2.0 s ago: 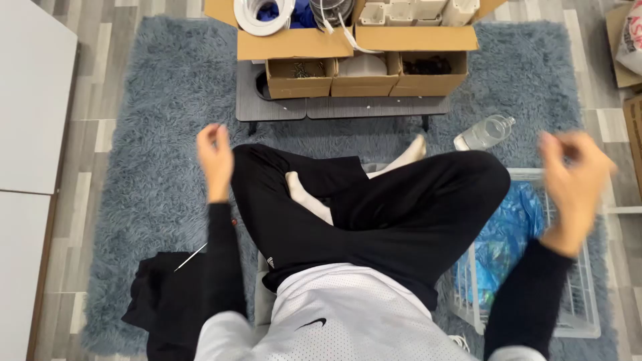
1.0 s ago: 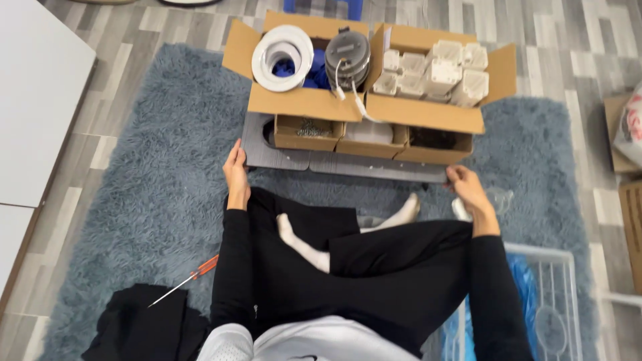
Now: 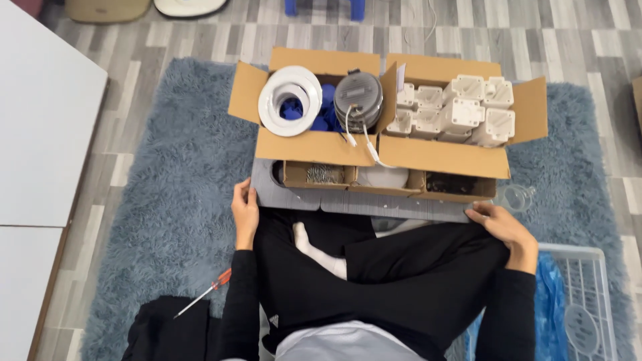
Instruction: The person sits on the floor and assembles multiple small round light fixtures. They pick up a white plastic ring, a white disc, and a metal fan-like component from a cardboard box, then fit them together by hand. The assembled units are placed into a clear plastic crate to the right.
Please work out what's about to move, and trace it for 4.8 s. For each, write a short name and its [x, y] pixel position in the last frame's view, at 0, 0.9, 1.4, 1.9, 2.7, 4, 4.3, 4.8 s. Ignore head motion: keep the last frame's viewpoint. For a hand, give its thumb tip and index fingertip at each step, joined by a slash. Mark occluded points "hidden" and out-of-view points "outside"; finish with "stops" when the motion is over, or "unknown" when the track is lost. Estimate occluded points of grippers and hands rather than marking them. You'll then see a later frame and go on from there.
white plastic ring: [290, 100] [290, 100] [290, 105] [316, 136] [361, 160] [390, 161] [394, 158] [395, 163]
translucent white disc: [382, 178] [382, 178] [382, 178] [366, 177] [397, 182] [390, 161] [394, 158] [395, 163]
left hand: [251, 188]/[251, 180] [312, 133]/[305, 112] [305, 134]/[303, 115] [308, 158]/[292, 128] [340, 177]/[326, 150] [373, 191]/[353, 161] [384, 189]/[368, 159] [368, 142]/[360, 124]
right hand: [467, 211]/[469, 211] [428, 235]/[420, 225] [369, 175]/[374, 183] [365, 178]/[370, 181] [404, 182]/[399, 187] [397, 164]/[402, 149] [398, 163]/[403, 152] [398, 174]/[407, 157]

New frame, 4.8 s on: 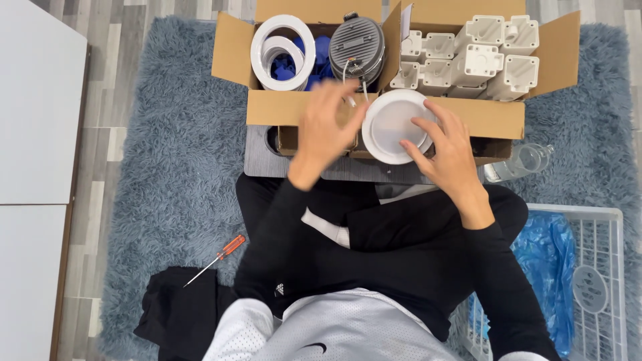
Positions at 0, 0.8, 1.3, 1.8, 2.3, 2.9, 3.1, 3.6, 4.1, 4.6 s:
white plastic ring: [399, 126] [415, 130] [414, 131] [415, 126] [415, 126] [415, 126] [415, 126] [420, 128] stops
translucent white disc: [399, 126] [414, 130] [414, 128] [414, 127] hidden hidden hidden hidden hidden hidden
gray finned metal light housing with wire: [356, 43] [355, 47] [334, 38] [361, 124] [418, 138] [423, 131] [422, 123] [417, 119] stops
left hand: [369, 104]/[359, 83] [372, 66]/[354, 22] [368, 61]/[325, 1] [394, 149]/[362, 93] [411, 137]/[404, 106] [419, 138]/[416, 95] [412, 129]/[410, 93] [409, 126]/[408, 96] [413, 130]/[407, 101] [411, 132]/[405, 101]
right hand: [403, 139]/[414, 120] [400, 155]/[430, 111] [402, 161]/[426, 116] [389, 185]/[411, 143] [424, 165]/[459, 140] [439, 140]/[465, 121] [442, 126]/[453, 106] [429, 128]/[439, 106] [434, 131]/[440, 113] [431, 133]/[438, 113]

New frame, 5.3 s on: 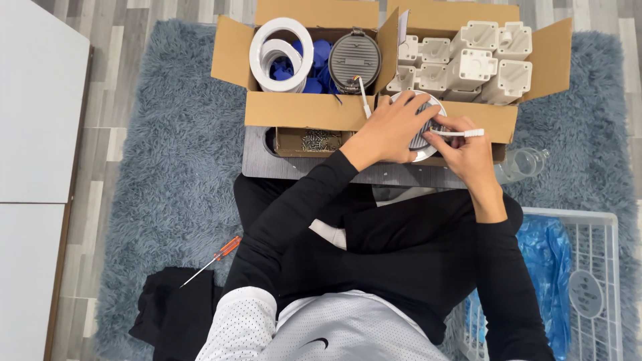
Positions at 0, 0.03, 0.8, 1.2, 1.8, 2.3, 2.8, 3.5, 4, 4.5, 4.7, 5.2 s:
white plastic ring: [414, 126] [415, 126] [404, 230] [387, 242] [366, 254] [373, 254] [365, 239] [371, 236] [367, 228] [526, 249] [603, 267] [546, 241]
translucent white disc: hidden hidden hidden hidden hidden hidden hidden hidden [367, 227] [523, 250] [600, 268] [545, 241]
gray finned metal light housing with wire: [419, 125] [420, 125] [393, 212] [385, 228] [368, 235] [370, 233] [363, 220] [367, 222] hidden hidden hidden hidden
left hand: [413, 155]/[438, 109] [412, 155]/[438, 109] [403, 238]/[417, 184] [390, 259]/[401, 199] [369, 247]/[377, 209] [373, 241]/[376, 208] [360, 228]/[370, 200] [368, 238]/[370, 198] [347, 211]/[364, 189] [402, 243]/[414, 224] [396, 250]/[404, 237] [388, 251]/[392, 239]
right hand: [426, 135]/[435, 117] [426, 135]/[435, 117] [388, 255]/[438, 168] [381, 271]/[417, 189] [369, 279]/[398, 202] [378, 251]/[394, 198] [368, 265]/[385, 194] [372, 257]/[384, 193] [394, 229]/[398, 201] [521, 267]/[538, 256] [589, 285]/[609, 286] [541, 253]/[553, 257]

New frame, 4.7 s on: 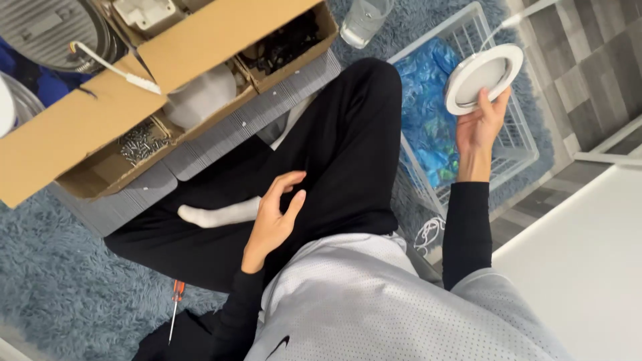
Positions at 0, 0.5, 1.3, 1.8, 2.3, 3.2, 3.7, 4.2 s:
white plastic ring: [483, 79] [436, 68] [434, 63] stops
translucent white disc: [483, 80] [436, 68] [434, 63] stops
white plastic ring: outside outside outside outside outside [98, 102] [174, 89] [158, 91]
translucent white disc: [201, 97] [201, 97] [201, 97] [201, 97] [173, 101] [193, 117] [173, 68] [167, 82]
left hand: [304, 192]/[304, 172] [301, 194]/[299, 177] [204, 178]/[201, 161] [6, 72]/outside outside [122, 132]/[108, 100] [189, 127]/[142, 93] [202, 131]/[130, 91]
right hand: [487, 86]/[502, 75] [443, 74]/[454, 70] [460, 71]/[474, 72] [249, 118]/[230, 103] [183, 116]/[203, 119] [244, 84]/[225, 105] [213, 43]/[194, 2] [211, 55]/[187, 27]

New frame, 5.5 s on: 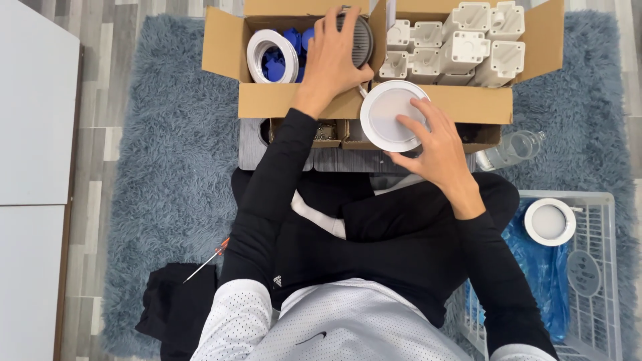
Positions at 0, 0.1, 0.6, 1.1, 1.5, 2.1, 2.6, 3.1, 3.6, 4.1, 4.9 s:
white plastic ring: [395, 116] [397, 116] [375, 115] [370, 109] [370, 109] [370, 109] [378, 112] [378, 111] [379, 114] [381, 116] [391, 210]
translucent white disc: [395, 116] [397, 116] [376, 115] [376, 104] [376, 104] hidden hidden hidden hidden hidden hidden
gray finned metal light housing with wire: [349, 40] [346, 34] [282, 35] [328, 130] [372, 128] [383, 109] [378, 110] [377, 112] [380, 113] [384, 115] [377, 206]
left hand: [365, 67]/[356, 10] [364, 62]/[348, 1] [305, 46]/outside [338, 131]/[315, 100] [363, 130]/[356, 102] [372, 117]/[369, 87] [369, 118]/[362, 93] [368, 121]/[362, 96] [367, 126]/[366, 96] [384, 146]/[397, 93] [387, 230]/[392, 176]
right hand: [391, 151]/[400, 118] [392, 150]/[402, 117] [373, 151]/[381, 118] [375, 160]/[389, 127] [386, 155]/[407, 122] [412, 112]/[411, 92] [394, 117]/[400, 93] [392, 119]/[399, 97] [393, 121]/[400, 99] [392, 122]/[400, 103] [369, 249]/[415, 164]

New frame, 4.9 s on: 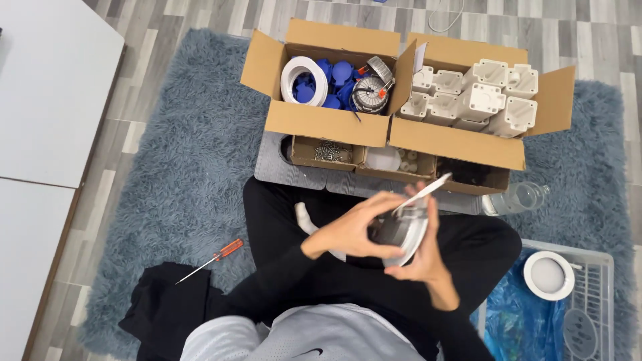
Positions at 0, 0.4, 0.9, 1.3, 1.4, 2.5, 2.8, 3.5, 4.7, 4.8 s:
white plastic ring: [411, 236] [393, 247] [386, 246] [387, 243] [393, 237] [524, 256] [525, 256] [513, 266] stops
translucent white disc: hidden hidden hidden hidden hidden [522, 262] [517, 264] [505, 270] hidden hidden
gray finned metal light housing with wire: [393, 231] [383, 248] [376, 244] [375, 240] [382, 235] hidden hidden hidden hidden hidden
left hand: [402, 256]/[412, 204] [385, 274]/[392, 221] [374, 258]/[382, 218] [375, 254]/[381, 214] [387, 252]/[387, 211] [384, 270]/[386, 255] [374, 264]/[378, 252] [105, 280]/[108, 284] [329, 97]/[312, 103] [328, 98]/[309, 109]
right hand: [379, 272]/[434, 196] [379, 287]/[415, 211] [374, 299]/[397, 217] [374, 282]/[394, 212] [385, 277]/[401, 211] [508, 251]/[543, 261] [514, 255]/[523, 251] [631, 347]/outside [386, 164]/[377, 163] [385, 163]/[373, 164]

